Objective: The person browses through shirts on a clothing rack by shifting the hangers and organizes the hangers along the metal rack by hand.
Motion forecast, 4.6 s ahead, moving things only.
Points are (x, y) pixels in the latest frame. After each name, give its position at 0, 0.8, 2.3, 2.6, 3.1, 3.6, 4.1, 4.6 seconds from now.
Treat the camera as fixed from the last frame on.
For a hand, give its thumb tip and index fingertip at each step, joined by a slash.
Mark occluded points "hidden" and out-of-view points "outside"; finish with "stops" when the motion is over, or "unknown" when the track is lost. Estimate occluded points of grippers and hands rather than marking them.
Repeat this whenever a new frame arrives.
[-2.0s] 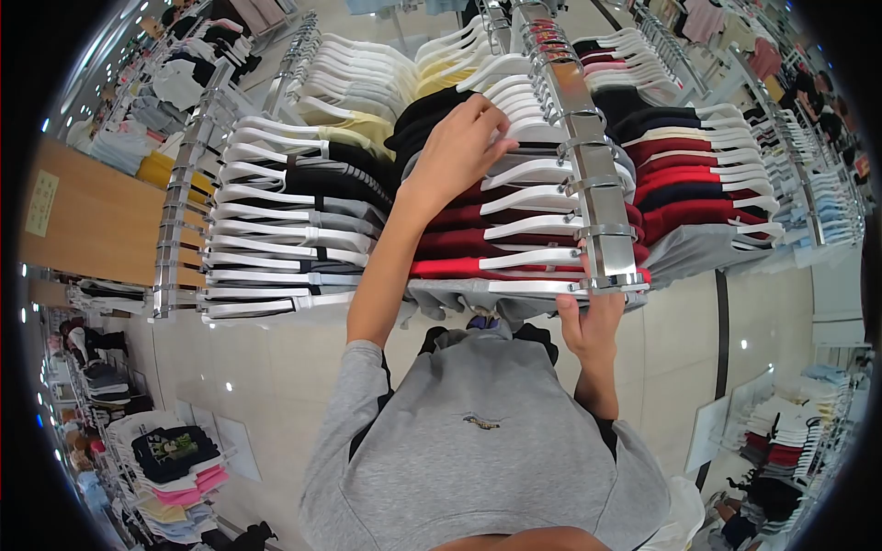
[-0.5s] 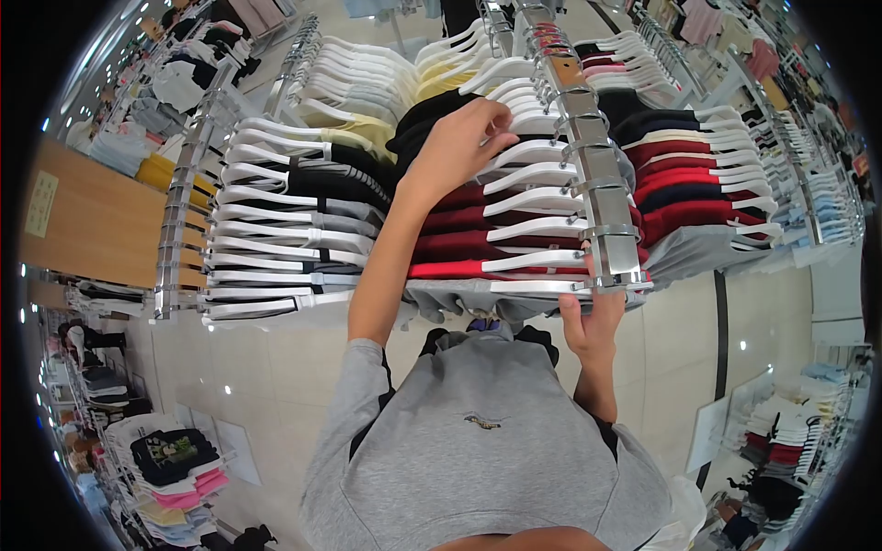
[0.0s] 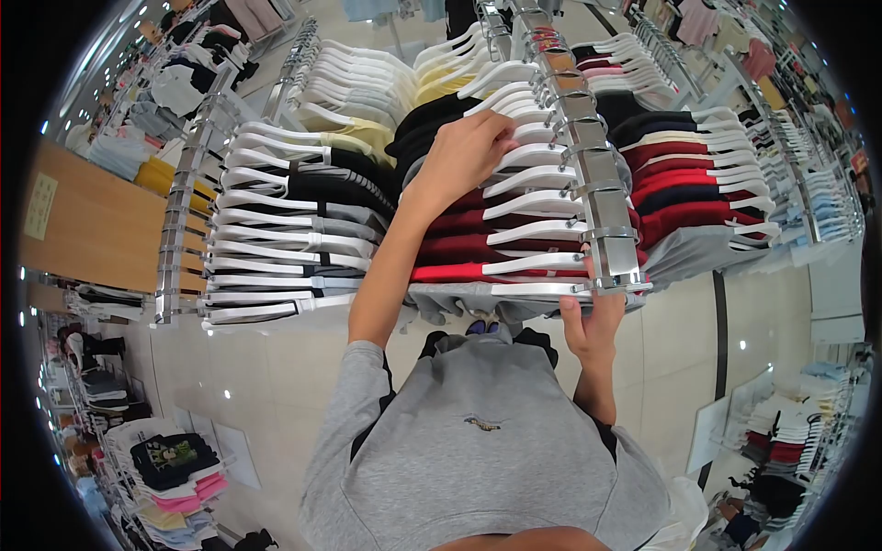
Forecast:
black shirt on white hanger: (409, 149) (404, 142) (403, 143) (405, 136) (421, 130) stops
left hand: (514, 145)/(508, 129) (529, 81)/(524, 72) (535, 90)/(531, 83) (534, 84)/(527, 81) (529, 73)/(521, 65) (536, 87)/(546, 71) (538, 91)/(543, 77) (536, 74)/(532, 57)

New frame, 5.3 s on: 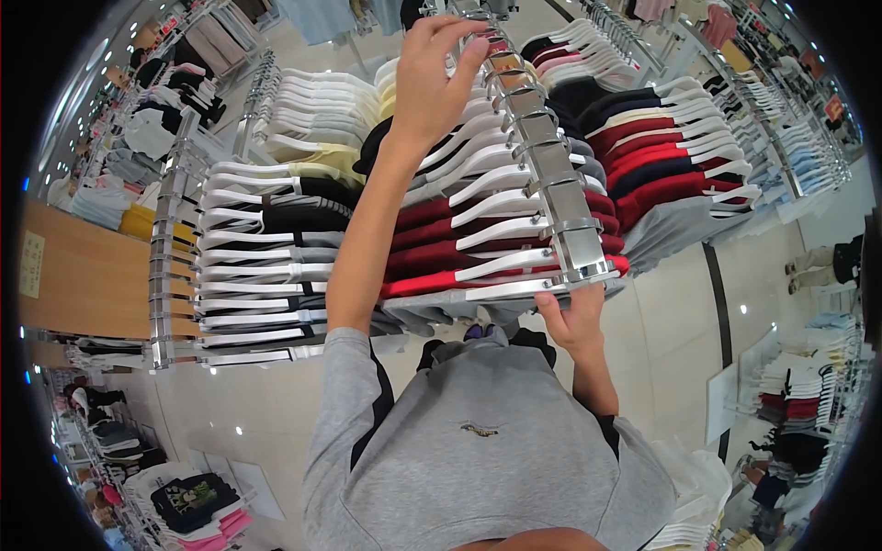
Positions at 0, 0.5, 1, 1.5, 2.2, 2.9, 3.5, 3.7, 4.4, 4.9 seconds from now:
gray ruffled shirt on white hanger: (675, 225) (675, 225) (675, 225) (675, 225) (675, 225) (691, 236) (702, 229) (707, 226) (731, 223) (665, 229)
left hand: (478, 42)/(474, 32) (491, 45)/(492, 23) (490, 49)/(491, 26) (490, 65)/(490, 32) (508, 354)/(506, 344) (710, 210)/(702, 201) (715, 200)/(709, 198) (717, 201)/(710, 199) (730, 195)/(724, 190) (658, 245)/(645, 236)
right hand: (535, 296)/(552, 251) (535, 295)/(553, 246) (535, 294)/(557, 245) (546, 292)/(564, 253) (718, 252)/(727, 235) (747, 218)/(746, 211) (755, 213)/(750, 211) (753, 216)/(752, 212) (765, 205)/(762, 201) (692, 248)/(687, 239)

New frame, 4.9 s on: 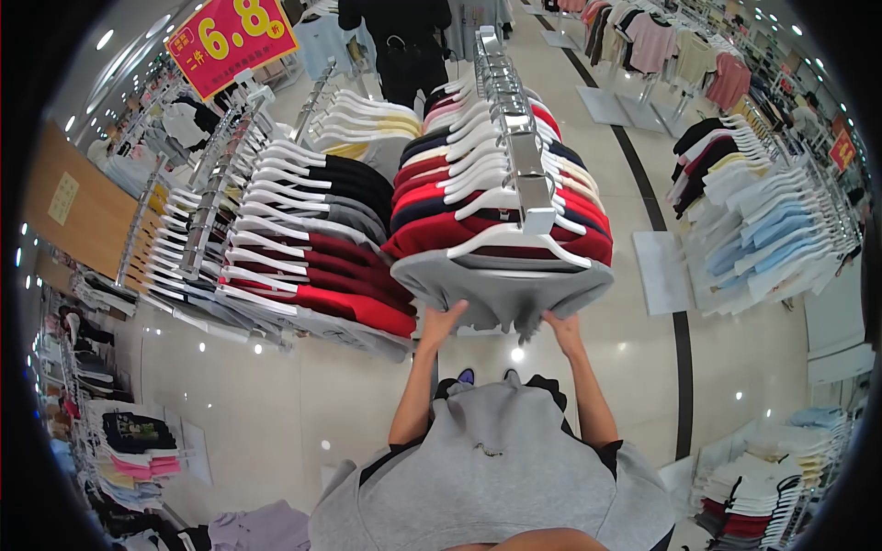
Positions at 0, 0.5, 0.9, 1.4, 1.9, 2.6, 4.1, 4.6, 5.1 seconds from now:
gray ruffled shirt on white hanger: (503, 287) (504, 295) (507, 290) (509, 309) stops
dark red printed shirt on white hanger: (441, 231) (441, 231) (441, 231) (417, 238) (445, 259) stops
navy shirt on white hanger: (425, 209) (425, 209) (425, 209) (425, 209) (425, 209) (407, 229) (447, 244) stops
bright red shirt on white hanger: (419, 194) (419, 194) (419, 194) (419, 194) (419, 194) (419, 194) (404, 219) stops
left hand: (461, 300)/(452, 288) (454, 327)/(447, 320) (438, 314)/(432, 310) (540, 216)/(527, 181) (491, 149)/(483, 137) (510, 190)/(507, 177) (505, 167)/(499, 160) (511, 199)/(506, 183) (514, 194)/(506, 178)
right hand: (542, 313)/(546, 303) (553, 322)/(554, 317) (594, 307)/(601, 299) (558, 208)/(549, 172) (560, 158)/(556, 141) (556, 197)/(553, 180) (550, 181)/(553, 168) (556, 197)/(553, 186) (560, 193)/(558, 178)

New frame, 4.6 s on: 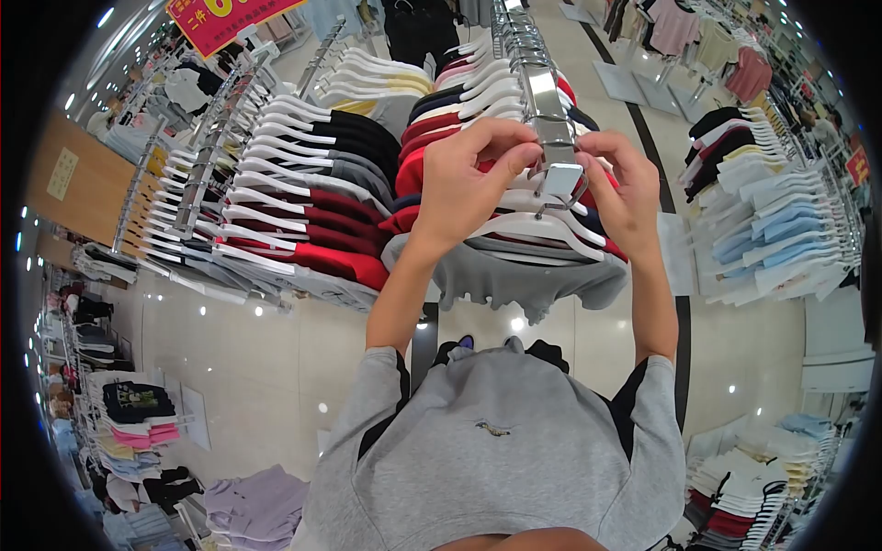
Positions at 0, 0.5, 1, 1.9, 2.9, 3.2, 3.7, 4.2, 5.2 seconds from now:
bright red shirt on white hanger: (409, 176) (410, 176) (441, 178) stops
dark red shirt on white hanger: (415, 143) (415, 143) (412, 152) (441, 160) stops
dark red shirt on white hanger: (423, 128) (423, 128) (423, 128) (423, 128) (423, 128) (417, 131) (415, 137) (413, 137) (451, 142)
left hand: (531, 155)/(527, 137) (535, 150)/(527, 132) (528, 128)/(521, 116) (507, 85)/(502, 81) (511, 89)/(505, 79) (515, 66)/(506, 58) (522, 92)/(514, 88) (524, 86)/(515, 81) (521, 76)/(515, 65)
right hand: (579, 157)/(577, 145) (584, 152)/(583, 137) (581, 137)/(575, 126) (576, 98)/(573, 90) (581, 105)/(576, 96) (554, 81)/(555, 74) (567, 109)/(564, 95) (566, 106)/(561, 97) (554, 98)/(554, 91)

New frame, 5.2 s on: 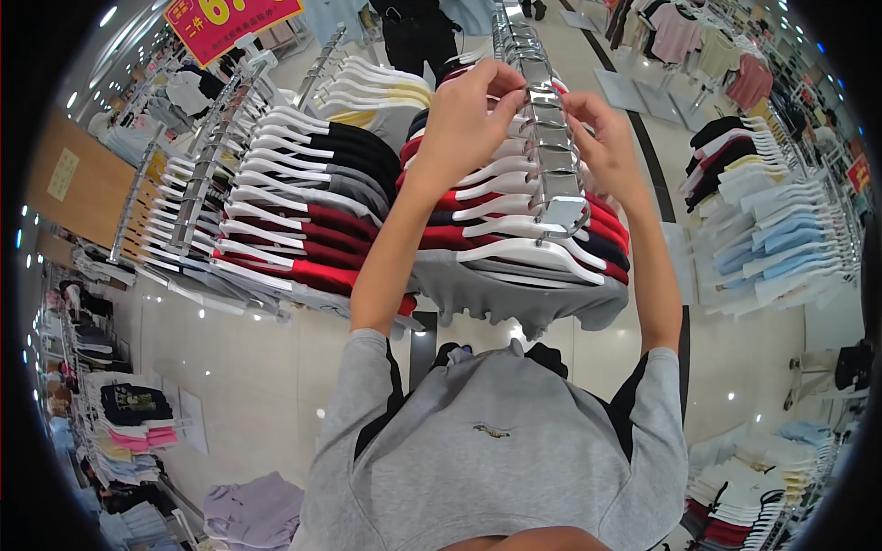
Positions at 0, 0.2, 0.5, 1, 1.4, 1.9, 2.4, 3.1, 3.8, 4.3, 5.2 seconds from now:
cream shirt on white hanger: (418, 135) hidden hidden hidden hidden hidden hidden (452, 154) (452, 154) (452, 154) hidden
left hand: (523, 95)/(517, 83) (520, 89)/(512, 77) (520, 87)/(512, 76) (517, 71)/(506, 63) (509, 72)/(504, 65) (513, 62)/(507, 58) (513, 66)/(508, 61) (505, 43)/(509, 42) (493, 29)/(494, 33) (500, 23)/(499, 24) (509, 11)/(540, 30)
right hand: (557, 118)/(556, 109) (563, 110)/(557, 98) (562, 105)/(555, 93) (550, 86)/(554, 77) (554, 96)/(554, 86) (546, 80)/(550, 68) (553, 83)/(558, 72) (549, 61)/(537, 55) (560, 42)/(551, 36) (546, 38)/(536, 29) (544, 17)/(521, 19)

